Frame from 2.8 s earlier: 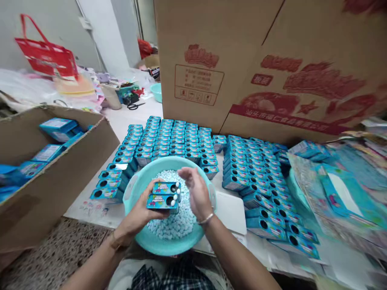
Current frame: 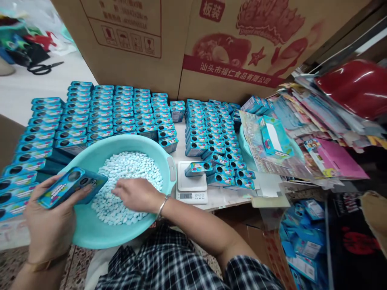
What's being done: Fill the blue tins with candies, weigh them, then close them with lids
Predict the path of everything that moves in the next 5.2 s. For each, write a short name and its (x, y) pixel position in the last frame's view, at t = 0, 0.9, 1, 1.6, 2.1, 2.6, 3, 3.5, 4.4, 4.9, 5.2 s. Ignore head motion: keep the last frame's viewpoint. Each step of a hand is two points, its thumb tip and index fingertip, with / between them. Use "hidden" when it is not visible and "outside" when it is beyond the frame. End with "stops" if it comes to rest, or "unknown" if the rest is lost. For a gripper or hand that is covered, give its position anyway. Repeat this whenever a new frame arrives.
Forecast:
blue candy tin: (198, 168) (198, 168) (198, 168) (198, 168) (201, 167) (205, 168) (203, 166) (203, 168) (179, 118) stops
blue candy tin: (73, 188) (94, 186) (104, 185) (114, 191) (114, 191) (114, 191) (114, 191) (114, 191) (114, 191) (114, 191) (118, 192)
handful of pale blue candies: hidden (139, 183) (153, 177) (224, 156) (228, 158) hidden hidden hidden hidden hidden hidden
left hand: (95, 186)/(65, 173) (106, 184)/(94, 173) (114, 186)/(105, 176) (186, 178)/(186, 155) (203, 172)/(202, 151) (189, 165)/(186, 148) (202, 173)/(202, 154) (205, 174)/(208, 156) (187, 107)/(181, 109) (159, 115)/(151, 104) (118, 205)/(123, 182)
right hand: (119, 190)/(120, 194) (138, 169)/(139, 174) (153, 162)/(153, 167) (238, 142)/(228, 145) (240, 146)/(237, 148) (264, 158)/(264, 159) (243, 144)/(233, 147) (267, 149)/(263, 153) unknown

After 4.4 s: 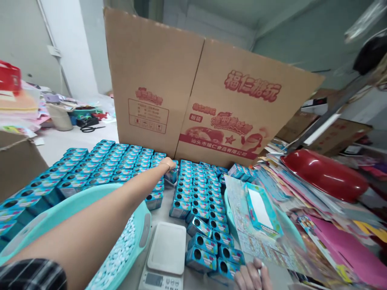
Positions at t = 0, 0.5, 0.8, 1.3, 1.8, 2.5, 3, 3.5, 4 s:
blue candy tin: (78, 246) (78, 246) (82, 248) (172, 231) (172, 235) (172, 235) (176, 235) (174, 234) (173, 237)
handful of pale blue candies: hidden hidden hidden hidden (204, 230) (195, 226) (189, 223) (189, 220) hidden
left hand: (177, 167)/(173, 168) (148, 173)/(147, 163) (72, 266)/(93, 235) (172, 240)/(177, 228) (161, 231)/(164, 191) (172, 251)/(180, 216) (173, 247)/(183, 222) (174, 242)/(178, 217) (173, 238)/(177, 217)

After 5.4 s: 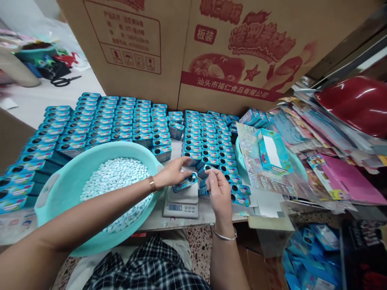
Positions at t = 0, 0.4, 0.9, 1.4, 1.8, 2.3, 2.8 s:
left hand: (191, 172)/(193, 160) (154, 168)/(155, 154) (105, 188)/(105, 173) unknown
right hand: (212, 173)/(206, 174) (211, 177)/(206, 169) (195, 172)/(190, 169) (111, 218)/(115, 219) (116, 208)/(119, 207) (210, 171)/(206, 169) (229, 190)/(224, 190)

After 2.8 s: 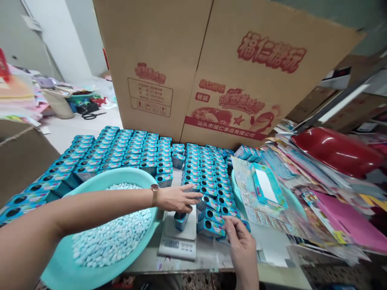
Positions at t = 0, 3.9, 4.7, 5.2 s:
blue candy tin: hidden (55, 213) (34, 211) (16, 212)
blue candy tin: hidden outside (50, 226) (29, 227)
left hand: (185, 210)/(190, 216) (19, 287)/outside (39, 258)/(52, 218) (30, 229)/outside
right hand: (226, 221)/(223, 221) outside/(91, 198) (31, 261)/(65, 212) (103, 188)/(108, 187)

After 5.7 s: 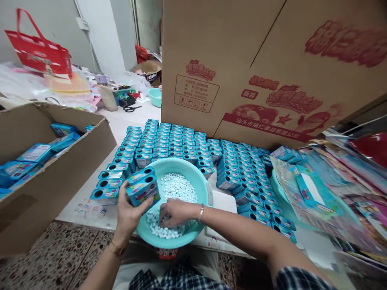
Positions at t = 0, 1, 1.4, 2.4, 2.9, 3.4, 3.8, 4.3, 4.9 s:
blue candy tin: (140, 178) (166, 187) (164, 179) (163, 188) (153, 182) (153, 180) (158, 181) (165, 186) (169, 187)
blue candy tin: (144, 191) (167, 196) (166, 189) (164, 200) (155, 194) (155, 191) (160, 191) (167, 196) (169, 197)
handful of pale blue candies: (164, 217) (173, 185) (172, 179) (173, 191) hidden hidden hidden hidden hidden
handful of pale blue candies: hidden hidden hidden hidden hidden (177, 200) (180, 190) (179, 189) hidden
left hand: (150, 196)/(134, 178) (164, 202)/(166, 181) (171, 193)/(161, 174) (166, 203)/(162, 181) (160, 196)/(150, 178) (162, 194)/(151, 177) (163, 193)/(156, 176) (169, 202)/(165, 181) (174, 204)/(169, 180)
right hand: (163, 228)/(161, 225) (178, 175)/(175, 175) (176, 163)/(173, 165) (179, 164)/(171, 167) (154, 217)/(155, 211) (176, 185)/(172, 190) (187, 176)/(184, 177) (185, 173)/(182, 172) (191, 167)/(185, 169)

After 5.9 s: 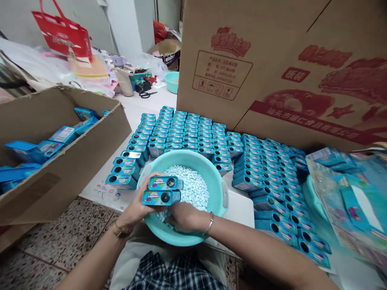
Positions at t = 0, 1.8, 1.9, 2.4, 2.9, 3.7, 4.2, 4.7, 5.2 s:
blue candy tin: (166, 184) (192, 182) (192, 180) (218, 184) (271, 197) (258, 210) stops
blue candy tin: (161, 198) (189, 195) (188, 192) (217, 198) (267, 211) (248, 191) (203, 182) (170, 175) (184, 176)
handful of pale blue candies: hidden hidden hidden hidden hidden hidden hidden (199, 199) (246, 200)
left hand: (166, 205)/(163, 174) (186, 198)/(191, 175) (188, 198)/(191, 173) (223, 210)/(219, 179) (278, 230)/(268, 183) (260, 205)/(246, 174) unknown

